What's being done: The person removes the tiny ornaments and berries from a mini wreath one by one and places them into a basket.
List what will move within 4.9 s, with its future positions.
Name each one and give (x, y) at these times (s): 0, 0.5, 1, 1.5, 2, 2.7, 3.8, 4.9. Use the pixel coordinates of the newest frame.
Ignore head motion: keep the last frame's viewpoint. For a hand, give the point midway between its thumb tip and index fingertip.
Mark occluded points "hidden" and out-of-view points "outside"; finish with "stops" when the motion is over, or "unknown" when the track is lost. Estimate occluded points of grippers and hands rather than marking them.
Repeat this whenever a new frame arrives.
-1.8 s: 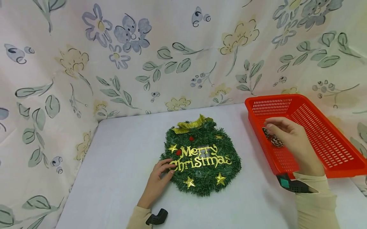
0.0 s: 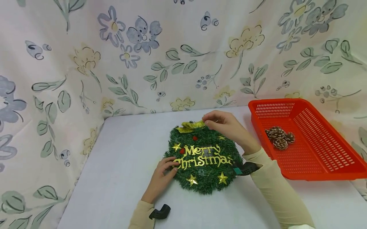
right hand: (204, 121) (192, 121) (185, 128) (180, 136) (179, 142) (178, 149) (179, 153) (180, 153)

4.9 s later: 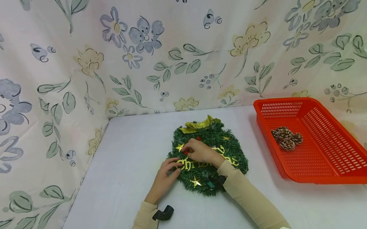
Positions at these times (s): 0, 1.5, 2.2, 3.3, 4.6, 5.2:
small red berry ornament: (186, 151) (190, 142) (193, 137) (214, 124) (248, 114) (263, 111)
right hand: (183, 154) (187, 143) (191, 139) (212, 125) (246, 115) (262, 110)

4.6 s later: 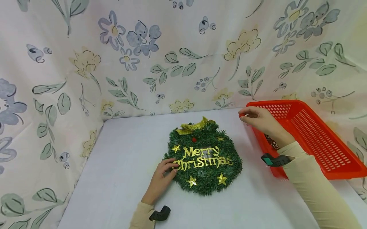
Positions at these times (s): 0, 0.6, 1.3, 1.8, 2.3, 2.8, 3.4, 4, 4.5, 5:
small red berry ornament: (241, 115) (256, 112) (267, 111) (269, 112) (269, 115) (271, 117) hidden hidden hidden hidden
right hand: (240, 116) (254, 111) (265, 110) (267, 111) (268, 115) (270, 117) (271, 119) (264, 112) (252, 106) (236, 105)

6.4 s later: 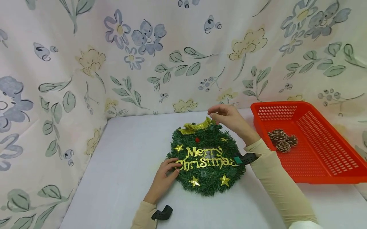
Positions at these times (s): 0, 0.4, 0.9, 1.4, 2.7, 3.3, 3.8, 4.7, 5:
right hand: (209, 113) (200, 117) (196, 124) (194, 130) (194, 141) (195, 142) (195, 145) stops

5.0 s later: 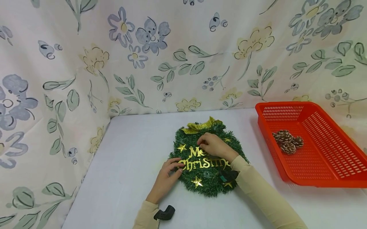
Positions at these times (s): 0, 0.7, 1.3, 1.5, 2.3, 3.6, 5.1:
small red berry ornament: (200, 144) (200, 140) (203, 135) (205, 133) (210, 133) (225, 124) (251, 120)
right hand: (198, 146) (199, 142) (202, 137) (205, 134) (208, 134) (224, 125) (250, 120)

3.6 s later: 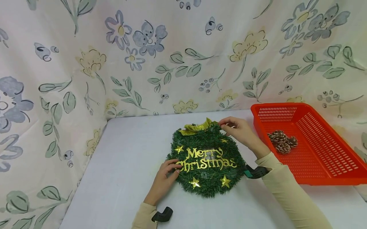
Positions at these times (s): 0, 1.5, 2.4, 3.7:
small red berry ornament: (221, 125) (247, 121) (260, 122) (272, 127)
right hand: (220, 126) (246, 121) (260, 122) (272, 127)

